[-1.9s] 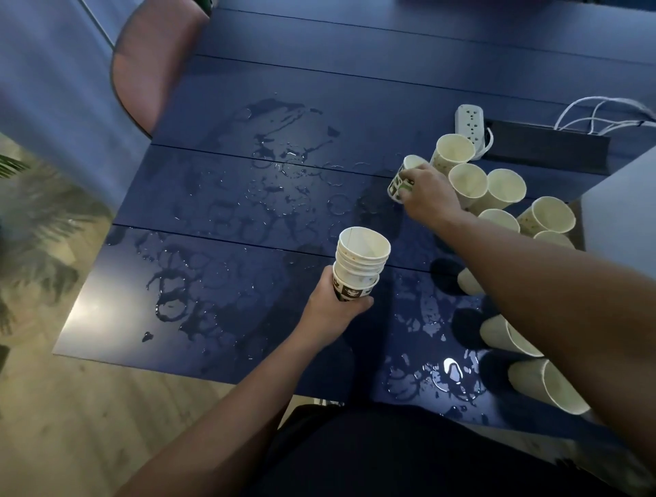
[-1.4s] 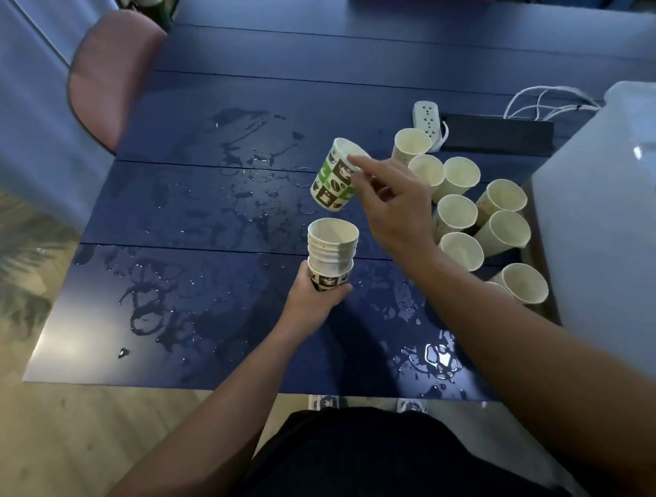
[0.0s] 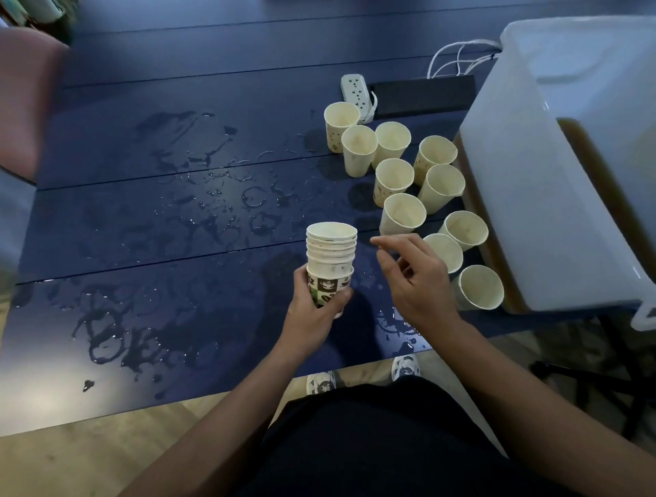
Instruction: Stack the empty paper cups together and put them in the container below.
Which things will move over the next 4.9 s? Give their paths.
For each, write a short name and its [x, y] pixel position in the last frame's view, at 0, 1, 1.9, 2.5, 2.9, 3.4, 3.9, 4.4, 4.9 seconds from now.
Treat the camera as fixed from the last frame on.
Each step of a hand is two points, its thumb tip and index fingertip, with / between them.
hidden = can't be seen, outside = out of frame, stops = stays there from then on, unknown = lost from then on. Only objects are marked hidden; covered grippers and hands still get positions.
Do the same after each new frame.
stack of paper cups with dark patterned base: [330, 272] [364, 289] [360, 296] [352, 296] [350, 288] [351, 333] [373, 423] [362, 424] [344, 377]
green and brown patterned paper cup: [331, 236] [364, 257] [361, 263] hidden hidden hidden hidden hidden hidden
plain white paper cup: [477, 289] hidden [405, 220] [357, 241] [350, 248] [342, 296] [368, 392] [371, 415] [344, 374]
left hand: [346, 291]/[320, 268] [379, 309]/[354, 269] [375, 316]/[351, 276] [371, 314]/[343, 273] [369, 306]/[338, 265] [375, 348]/[341, 312] [396, 435]/[356, 408] [352, 457]/[342, 418] [336, 380]/[339, 376]
right hand: [384, 250]/[375, 239] [431, 271]/[465, 260] [427, 216]/[424, 198] [366, 244]/[361, 244] [368, 238]/[359, 231] [343, 340]/[326, 276] [395, 394]/[376, 373] [371, 400]/[363, 414] [342, 363]/[339, 369]

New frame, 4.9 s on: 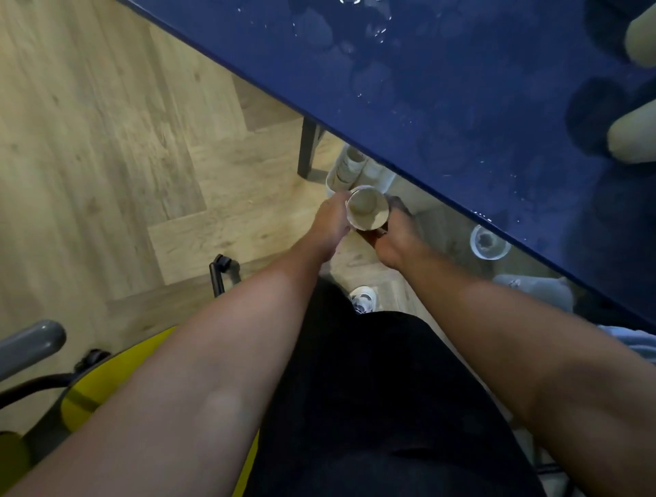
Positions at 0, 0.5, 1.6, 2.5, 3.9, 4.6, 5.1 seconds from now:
stack of paper cups with dark patterned base: [366, 210] [368, 186] hidden hidden hidden hidden hidden
plain white paper cup: [634, 135] [634, 135] [634, 135] [634, 135] [612, 63] [625, 47] [606, 52]
plain white paper cup: outside outside outside outside outside outside [644, 19]
plain white paper cup: [643, 37] [643, 37] [643, 37] [643, 37] [643, 37] [643, 37] outside
left hand: [356, 205]/[361, 206] [354, 197]/[359, 204] [468, 242]/[479, 229] [608, 130]/[648, 85] [625, 93]/outside outside [652, 67]/outside
right hand: [376, 196]/[366, 200] [396, 199]/[385, 208] [537, 269]/[529, 257] outside outside outside outside

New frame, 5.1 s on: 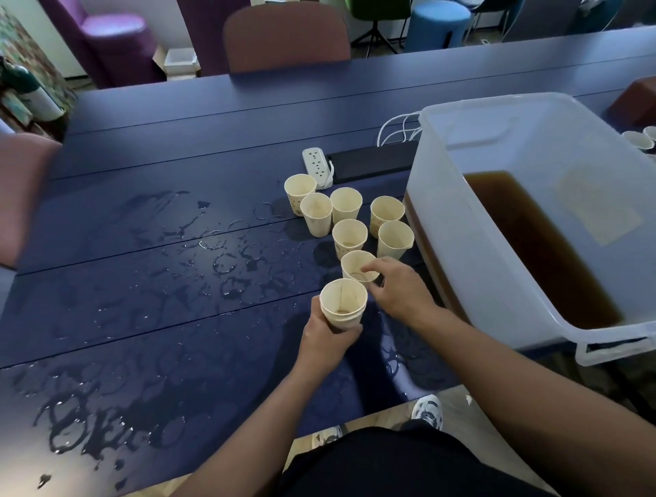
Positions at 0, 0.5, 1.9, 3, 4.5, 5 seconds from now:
plain white paper cup: [343, 318] [340, 316] [341, 318] [348, 312] [346, 300] [329, 303]
plain white paper cup: [359, 267] [365, 246] [342, 292] hidden hidden hidden
plain white paper cup: [394, 241] [394, 241] [392, 247] [348, 280] hidden hidden
dotted paper cup: [350, 238] [350, 238] [350, 238] [350, 238] [351, 253] [328, 270]
left hand: [358, 328]/[337, 301] [356, 327]/[336, 304] [355, 327]/[332, 302] [362, 320]/[339, 296] [359, 308]/[339, 288] [343, 311]/[321, 294]
right hand: [368, 283]/[360, 271] [380, 253]/[377, 240] [395, 252]/[393, 252] [372, 252]/[361, 251] [360, 268]/[350, 255] [360, 225]/[356, 220]

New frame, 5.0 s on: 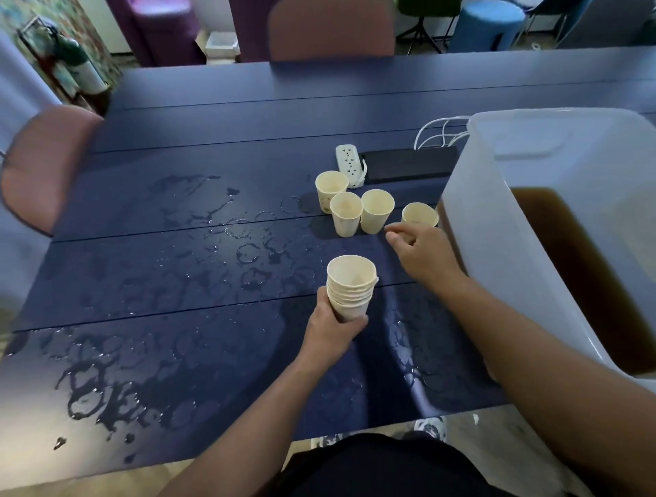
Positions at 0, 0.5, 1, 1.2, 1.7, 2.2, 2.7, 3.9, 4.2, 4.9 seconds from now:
plain white paper cup: [350, 308] [341, 323] [352, 313] [360, 307] [355, 308] [333, 323] [332, 322] [346, 310] [328, 314] [324, 318]
dotted paper cup: [352, 275] [342, 287] [356, 278] hidden hidden hidden hidden hidden hidden hidden
dotted paper cup: [419, 217] [411, 230] [377, 223] [377, 251] [358, 268] [330, 281] [330, 280] hidden hidden hidden
plain white paper cup: [376, 210] [376, 210] [376, 210] [376, 210] [376, 210] [375, 211] [381, 231] [348, 264] [326, 267] [322, 271]
plain white paper cup: [346, 213] [346, 213] [346, 213] [346, 213] [346, 213] [346, 213] [346, 213] [346, 213] [351, 217] [375, 238]
left hand: [363, 318]/[342, 297] [353, 332]/[331, 308] [368, 323]/[348, 302] [376, 318]/[354, 296] [369, 319]/[349, 297] [346, 332]/[325, 310] [347, 331]/[325, 305] [362, 319]/[340, 295] [340, 323]/[319, 301] [337, 328]/[316, 305]
right hand: [391, 232]/[386, 226] [412, 237]/[404, 231] [394, 235]/[391, 216] [388, 256]/[383, 240] [389, 230]/[385, 225] [389, 226]/[376, 210] [392, 222]/[391, 222] [355, 249]/[350, 250] [353, 225]/[353, 203] [388, 223]/[383, 219]

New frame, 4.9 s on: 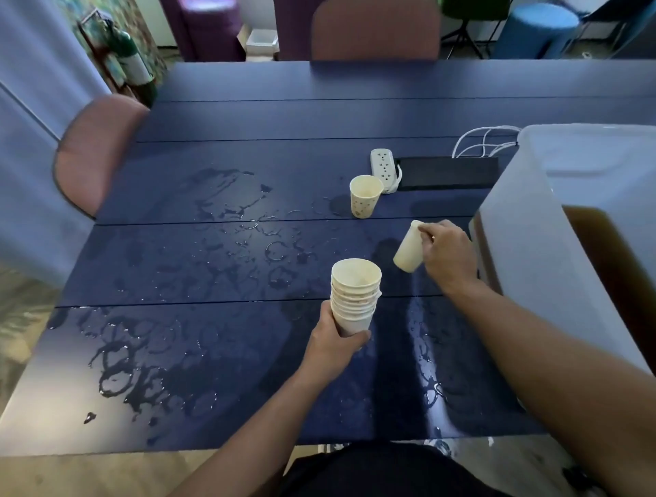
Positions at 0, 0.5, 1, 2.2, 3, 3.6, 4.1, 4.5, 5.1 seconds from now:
plain white paper cup: [353, 323] [381, 322] [382, 319] [339, 319] [353, 318] [368, 314] [362, 318] [365, 313] hidden
plain white paper cup: [356, 276] [391, 277] hidden hidden hidden hidden hidden hidden hidden
plain white paper cup: [412, 247] [414, 233] [397, 272] [337, 270] [353, 266] hidden hidden hidden hidden
dotted paper cup: [365, 196] [365, 196] [365, 196] [366, 195] [364, 209] [380, 253] [367, 269] [371, 261] [382, 312]
left hand: [365, 335]/[346, 309] [397, 337]/[380, 310] [397, 334]/[378, 305] [351, 327]/[330, 304] [370, 328]/[351, 304] [384, 328]/[364, 303] [375, 330]/[357, 306] [379, 321]/[357, 294] [375, 348]/[356, 300]
right hand: [427, 233]/[421, 228] [439, 226]/[432, 214] [404, 285]/[391, 281] [384, 204]/[374, 203] [384, 211]/[384, 198] [390, 261]/[384, 260] [375, 280]/[367, 280] [413, 235]/[400, 226] [410, 301]/[388, 311]

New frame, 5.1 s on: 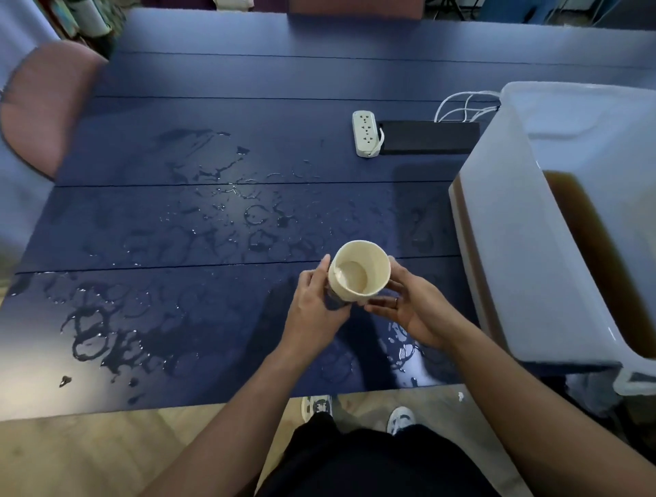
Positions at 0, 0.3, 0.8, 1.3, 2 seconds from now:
plain white paper cup: hidden hidden hidden [316, 455] [307, 391]
dotted paper cup: [360, 270] [348, 308] [379, 446] [359, 486] [326, 401]
left hand: [353, 306]/[334, 261] [329, 332]/[326, 292] [341, 463]/[328, 424] [318, 488]/[316, 466] [305, 398]/[316, 398]
right hand: [387, 257]/[365, 268] [375, 281]/[353, 297] [389, 420]/[362, 420] [355, 455]/[337, 449] [324, 388]/[323, 393]

